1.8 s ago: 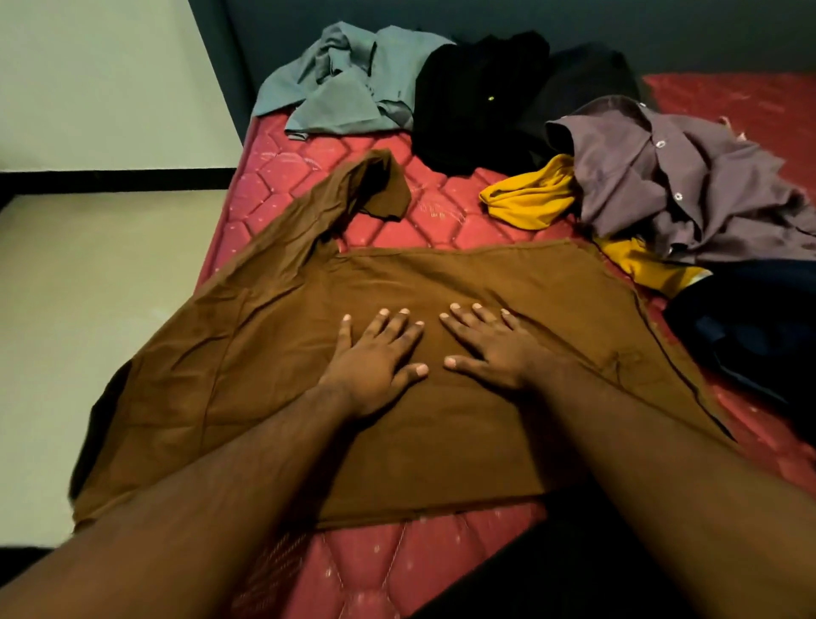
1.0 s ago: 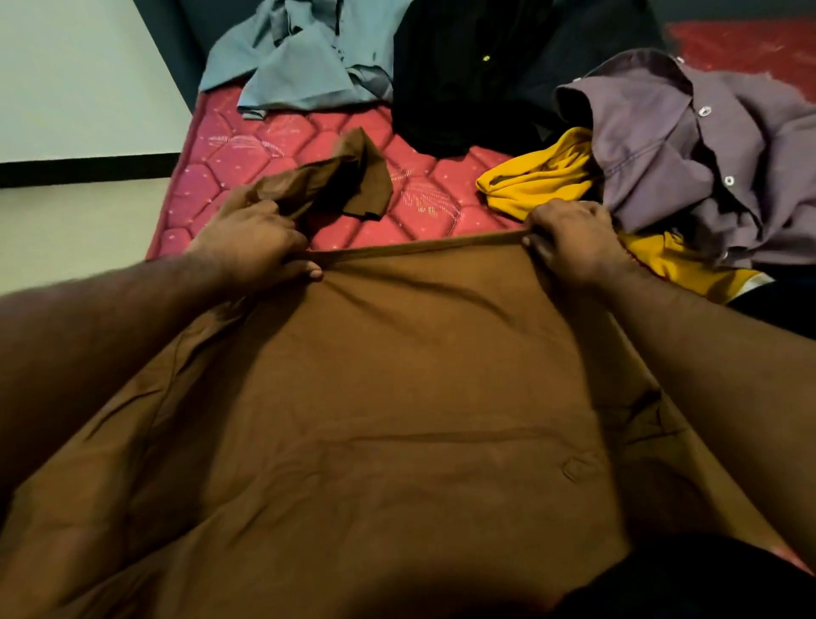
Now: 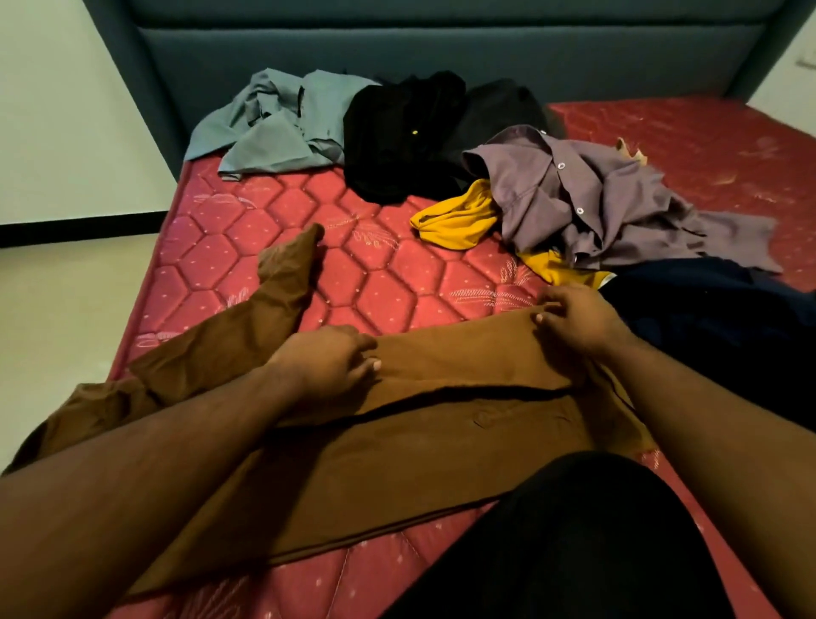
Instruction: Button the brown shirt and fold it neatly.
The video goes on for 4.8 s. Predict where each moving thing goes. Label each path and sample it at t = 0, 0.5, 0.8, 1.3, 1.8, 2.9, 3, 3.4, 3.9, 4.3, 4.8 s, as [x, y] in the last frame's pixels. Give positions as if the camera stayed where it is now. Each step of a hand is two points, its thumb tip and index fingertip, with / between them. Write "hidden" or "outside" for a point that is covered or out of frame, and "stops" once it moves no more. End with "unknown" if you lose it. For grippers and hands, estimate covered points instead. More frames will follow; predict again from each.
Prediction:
brown button-up shirt: [357, 440] [373, 439] [373, 444] [307, 453] [249, 471] [294, 488] [289, 495] [273, 532] [333, 458] [352, 439] [355, 429]
left hand: [381, 358]/[378, 340] [420, 376]/[412, 327] [438, 381]/[428, 332] [203, 360]/[191, 360] [103, 470]/[117, 468] [112, 505]/[135, 475] [99, 499]/[129, 470] [94, 439]/[129, 432] [260, 376]/[263, 366] [343, 361]/[331, 361] [354, 343]/[340, 346]
right hand: [535, 312]/[536, 299] [525, 303]/[532, 292] [471, 360]/[466, 316] [401, 335]/[393, 300] [251, 333]/[234, 326] [474, 429]/[451, 411] [490, 426]/[452, 420] [479, 334]/[470, 350] [473, 354]/[488, 354] [511, 324]/[523, 312] [527, 326]/[543, 295]

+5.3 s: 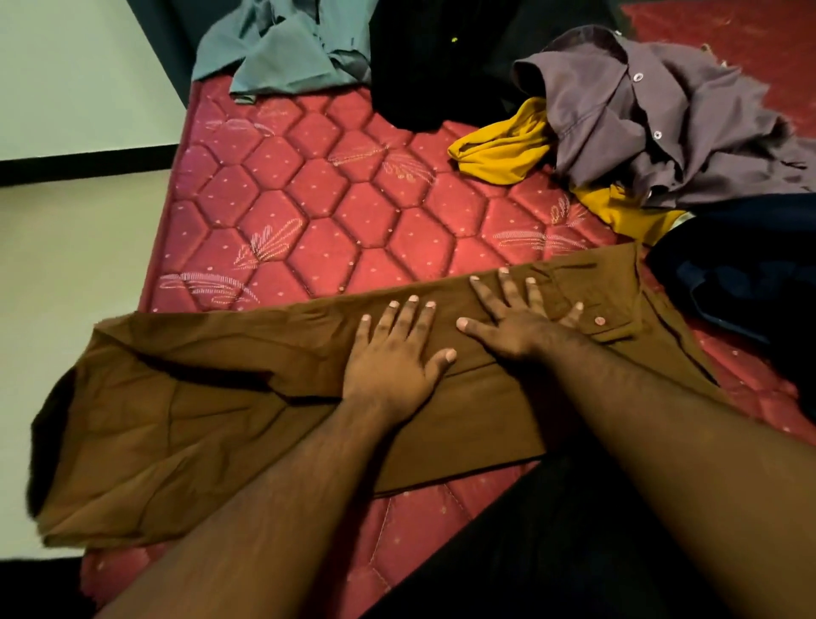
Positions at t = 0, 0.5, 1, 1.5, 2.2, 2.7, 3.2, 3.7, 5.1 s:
brown button-up shirt: [338, 402] [338, 402] [366, 399] [391, 391] [415, 377] [380, 392] [385, 385] [385, 385] [355, 383]
left hand: [455, 348]/[427, 304] [249, 362]/[205, 311] [166, 326]/[140, 295] [163, 309]/[107, 306] [162, 323]/[154, 341] [145, 325]/[98, 336] [345, 350]/[318, 305] [545, 349]/[510, 291] [543, 318]/[534, 294]
right hand: [454, 322]/[473, 280] [391, 352]/[414, 304] [281, 412]/[274, 396] [308, 401]/[294, 364] [305, 362]/[287, 352] [330, 298]/[329, 283] [461, 312]/[471, 263] [573, 280]/[585, 241] [624, 300]/[615, 310]

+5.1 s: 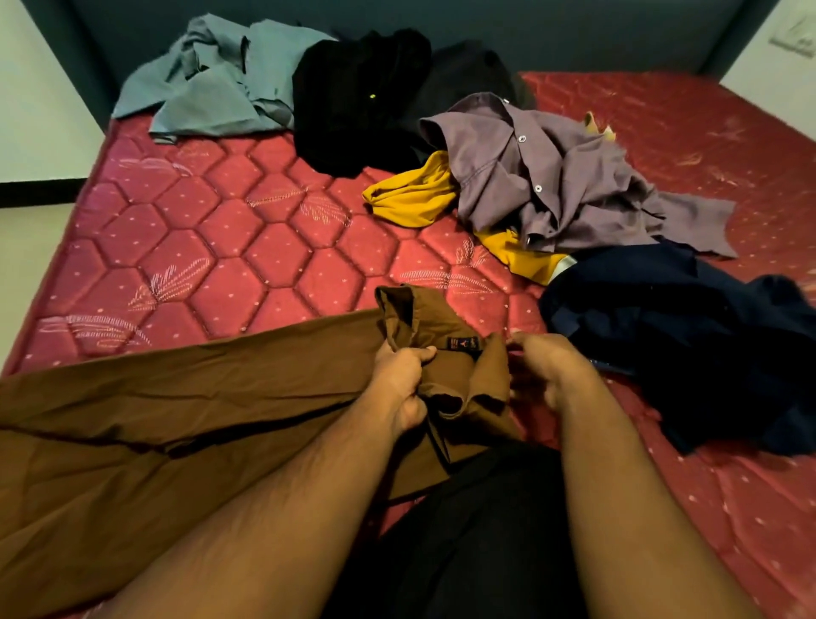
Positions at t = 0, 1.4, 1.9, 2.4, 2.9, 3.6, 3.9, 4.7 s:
brown button-up shirt: [249, 428] [226, 418] [226, 417] [227, 423] [228, 417] [254, 418] [258, 419] [103, 445]
left hand: [435, 354]/[427, 332] [437, 319]/[432, 319] [399, 313]/[393, 318] [388, 324]/[387, 332] [417, 307]/[404, 322] [426, 315]/[426, 256] [465, 372]/[434, 313] [231, 366]/[241, 357]
right hand: [504, 336]/[495, 346] [455, 328]/[449, 287] [435, 346]/[430, 292] [453, 331]/[430, 326] [457, 334]/[474, 314] [466, 347]/[487, 346] [451, 315]/[464, 327] [193, 442]/[195, 443]

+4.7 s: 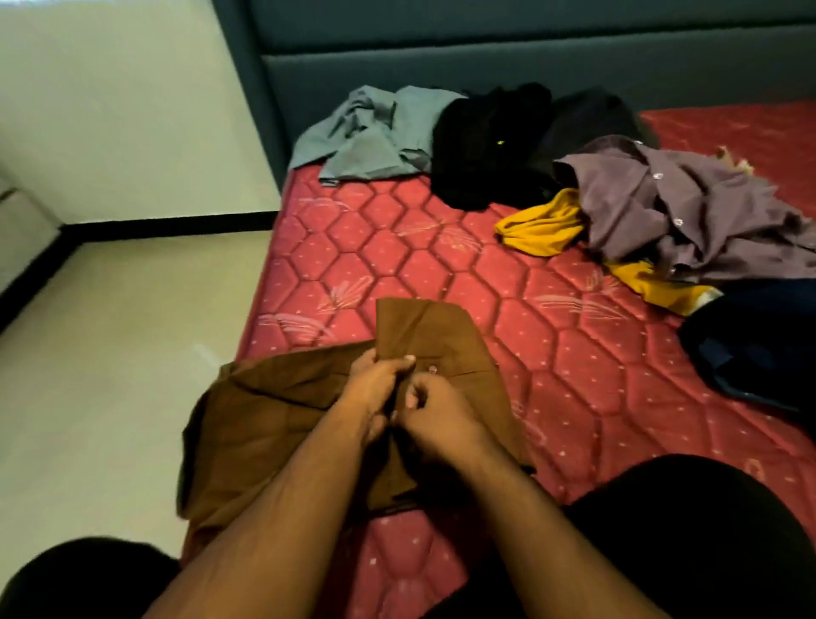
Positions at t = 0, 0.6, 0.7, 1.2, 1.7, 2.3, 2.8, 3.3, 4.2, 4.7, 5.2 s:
brown button-up shirt: [325, 408] [390, 395] [421, 381] [389, 412] [380, 416] [388, 411] [388, 411] [378, 426] [347, 445] [350, 446] [342, 422]
left hand: [414, 360]/[417, 354] [478, 344]/[476, 324] [513, 327]/[511, 309] [331, 382]/[333, 357] [300, 379]/[250, 333] [364, 371]/[344, 343] [320, 483]/[271, 474] [312, 477]/[260, 463] [284, 383]/[272, 378] [290, 361]/[280, 371] [271, 344]/[264, 346]
right hand: [398, 413]/[404, 413] [537, 375]/[526, 355] [571, 357]/[562, 339] [377, 439]/[390, 383] [362, 442]/[370, 380] [407, 375]/[422, 331] [355, 473]/[367, 414] [335, 500]/[323, 444] [419, 374]/[421, 378] [400, 357]/[420, 367] [408, 319]/[407, 343]

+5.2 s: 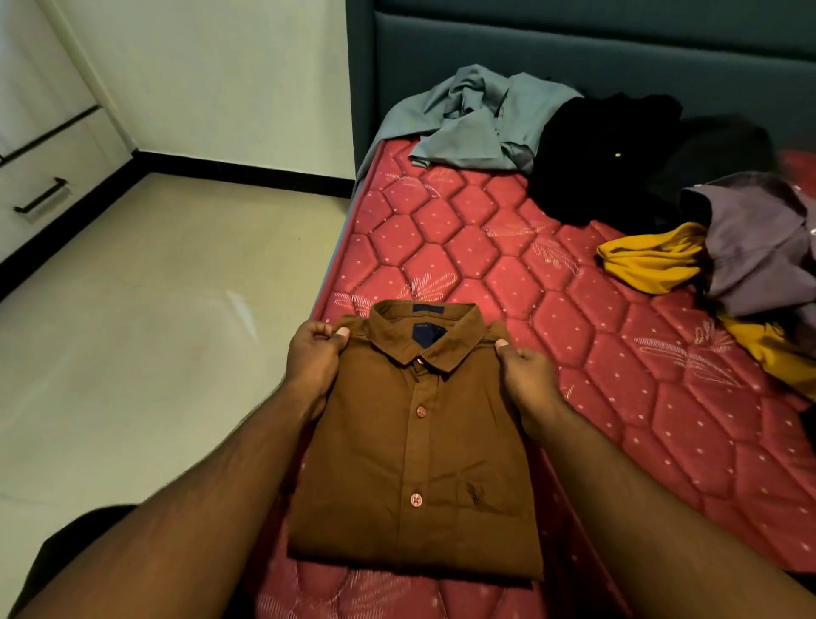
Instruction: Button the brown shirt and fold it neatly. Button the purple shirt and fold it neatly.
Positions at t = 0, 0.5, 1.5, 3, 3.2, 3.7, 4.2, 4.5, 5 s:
brown button-up shirt: [417, 440] [422, 274] [429, 209] [445, 209] stops
purple button-up shirt: [765, 249] [765, 249] [765, 249] [696, 363] [682, 391] [767, 413] [531, 161] [495, 10] [617, 6]
left hand: [346, 333]/[340, 335] [373, 193]/[365, 183] [448, 241]/[442, 222] [468, 390]/[466, 377] [412, 493]/[424, 467] [463, 425]/[486, 412] unknown
right hand: [499, 339]/[493, 366] [482, 200]/[482, 208] [460, 260]/[470, 237] [512, 478]/[515, 446] [464, 511]/[476, 500] [523, 482]/[524, 410] unknown

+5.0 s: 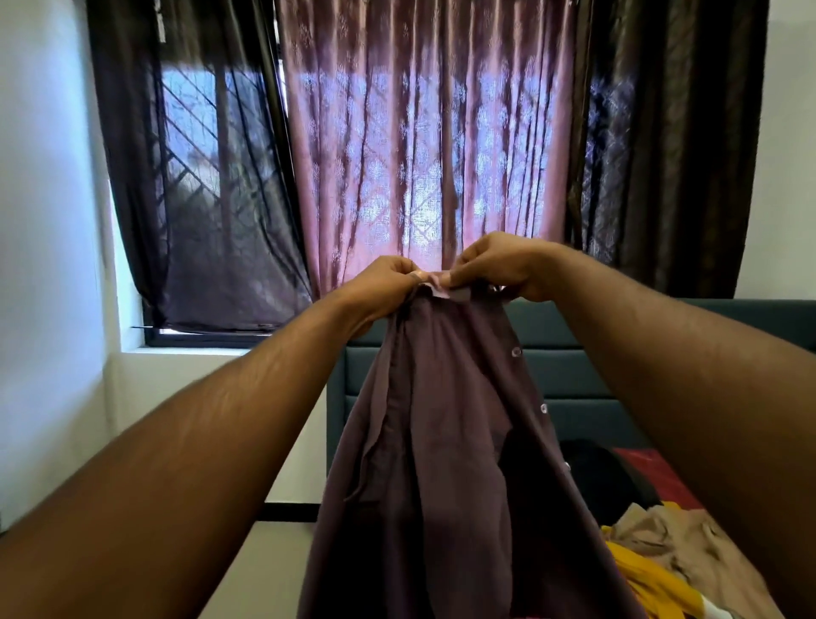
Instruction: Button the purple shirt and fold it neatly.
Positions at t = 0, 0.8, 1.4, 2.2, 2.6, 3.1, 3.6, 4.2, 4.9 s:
purple button-up shirt: [446, 472] [467, 518] [469, 454] outside outside outside outside stops
left hand: [429, 274]/[425, 287] [410, 496]/[409, 485] [368, 256]/[365, 253] outside outside outside outside outside outside
right hand: [437, 280]/[452, 287] [514, 308]/[523, 313] [566, 263]/[555, 257] outside outside outside outside outside outside

